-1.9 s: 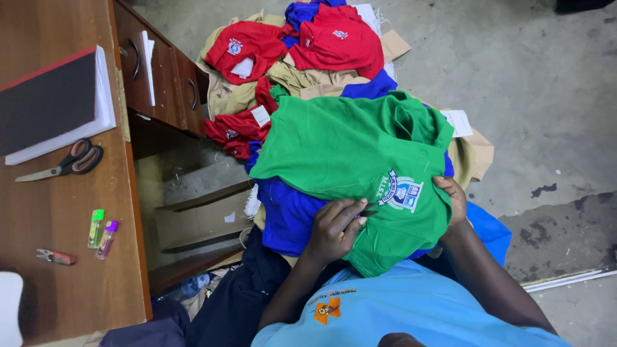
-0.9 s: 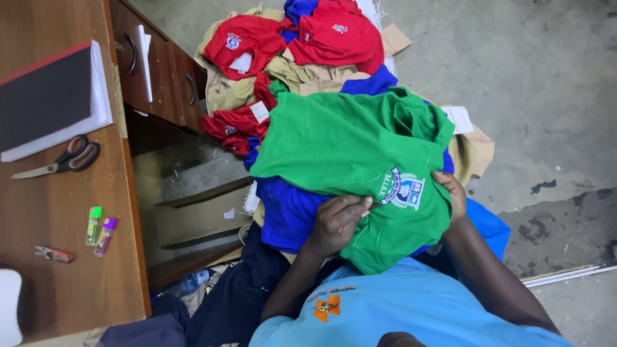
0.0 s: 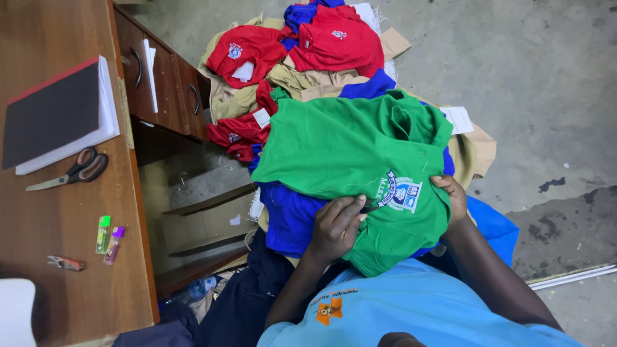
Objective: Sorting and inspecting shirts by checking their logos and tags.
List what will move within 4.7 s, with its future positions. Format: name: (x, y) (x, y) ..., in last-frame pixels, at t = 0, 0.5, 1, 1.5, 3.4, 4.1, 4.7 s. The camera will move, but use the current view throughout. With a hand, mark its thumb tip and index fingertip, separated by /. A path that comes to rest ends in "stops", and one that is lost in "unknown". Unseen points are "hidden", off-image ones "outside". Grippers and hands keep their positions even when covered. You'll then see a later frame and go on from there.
small dark thread snips: (366, 207) (360, 204) (367, 204) (365, 206) hidden hidden (379, 236)
left hand: (366, 214)/(366, 198) (358, 212)/(361, 198) (365, 208)/(366, 200) (364, 213)/(364, 197) (364, 210)/(366, 195) (387, 236)/(399, 225) (363, 201)/(379, 183)
right hand: (434, 179)/(413, 167) (433, 178)/(410, 168) (432, 179)/(409, 170) (432, 179)/(409, 169) (415, 186)/(402, 185) (405, 195)/(395, 180) (403, 187)/(393, 182)

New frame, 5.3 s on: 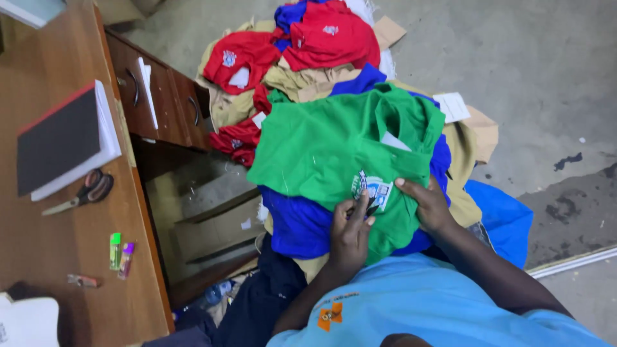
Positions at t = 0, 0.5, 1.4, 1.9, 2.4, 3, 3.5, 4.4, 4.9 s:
right hand: (399, 182)/(397, 161) (406, 183)/(402, 166) (407, 184)/(404, 168) (407, 183)/(404, 168) (408, 186)/(405, 171) (403, 186)/(400, 166) (407, 187)/(404, 165) (412, 189)/(410, 170) (409, 188)/(407, 172)

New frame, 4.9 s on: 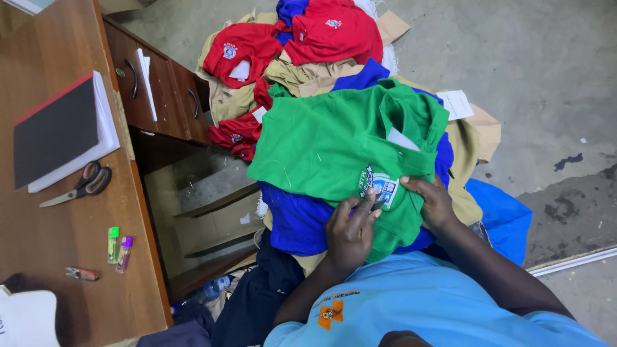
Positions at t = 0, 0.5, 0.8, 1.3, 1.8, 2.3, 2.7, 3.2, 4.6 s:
small dark thread snips: (374, 206) (369, 201) (371, 201) (371, 202) (369, 205) (373, 211) (374, 210) (367, 208) (360, 195)
left hand: (377, 210)/(372, 192) (370, 207)/(367, 191) (371, 206)/(368, 191) (371, 206)/(368, 191) (374, 210)/(367, 192) (375, 217)/(370, 198) (379, 215)/(373, 200) (371, 212)/(366, 199) (373, 185)/(378, 171)
right hand: (409, 184)/(407, 167) (410, 184)/(409, 165) (410, 183)/(411, 161) (408, 183)/(408, 161) (405, 182)/(405, 157) (407, 181)/(407, 157) (407, 180)/(408, 157) (408, 179)/(408, 157) (393, 188)/(398, 157)

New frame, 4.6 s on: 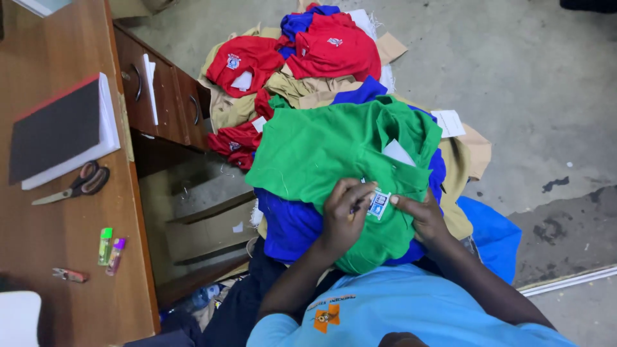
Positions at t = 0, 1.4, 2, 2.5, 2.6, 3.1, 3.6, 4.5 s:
small dark thread snips: (358, 204) (371, 201) (370, 196) (353, 234) (366, 264) (379, 273) (331, 205) (366, 196)
left hand: (371, 195)/(376, 182) (372, 206)/(371, 189) (370, 202)/(372, 188) (383, 237)/(373, 233) (384, 271)/(406, 263) (395, 280)/(413, 271) (347, 202)/(337, 171) (367, 202)/(366, 186)
right hand: (389, 199)/(395, 170) (392, 198)/(396, 168) (392, 198)/(397, 167) (418, 179)/(410, 163) (436, 172)/(417, 164) (437, 171)/(423, 169) (402, 198)/(390, 170) (416, 194)/(403, 174)

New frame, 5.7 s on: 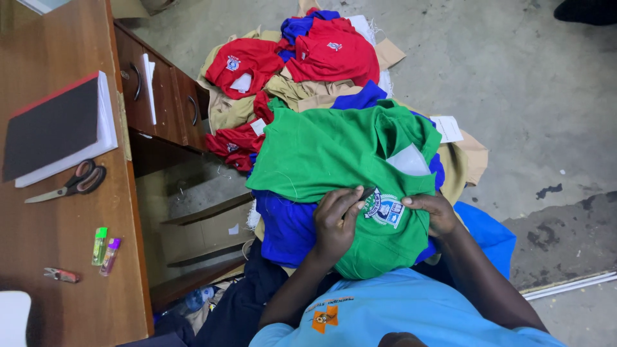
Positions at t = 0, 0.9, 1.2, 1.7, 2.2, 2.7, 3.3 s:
green polo shirt with crest: (351, 176) (352, 177) (353, 176) (355, 171) (405, 176) (378, 194) (378, 194)
small dark thread snips: (364, 196) (365, 194) (364, 195) (351, 250) (310, 211) (232, 137) hidden
left hand: (363, 201)/(363, 190) (363, 199)/(363, 188) (362, 198)/(363, 188) (368, 253)/(385, 248) (307, 206)/(315, 200) (240, 134)/(245, 131) (279, 114)/(273, 110)
right hand: (405, 203)/(394, 183) (405, 203)/(395, 183) (409, 203)/(400, 182) (411, 197)/(403, 172) (491, 141)/(518, 135) (306, 139)/(306, 130) (304, 132)/(307, 123)

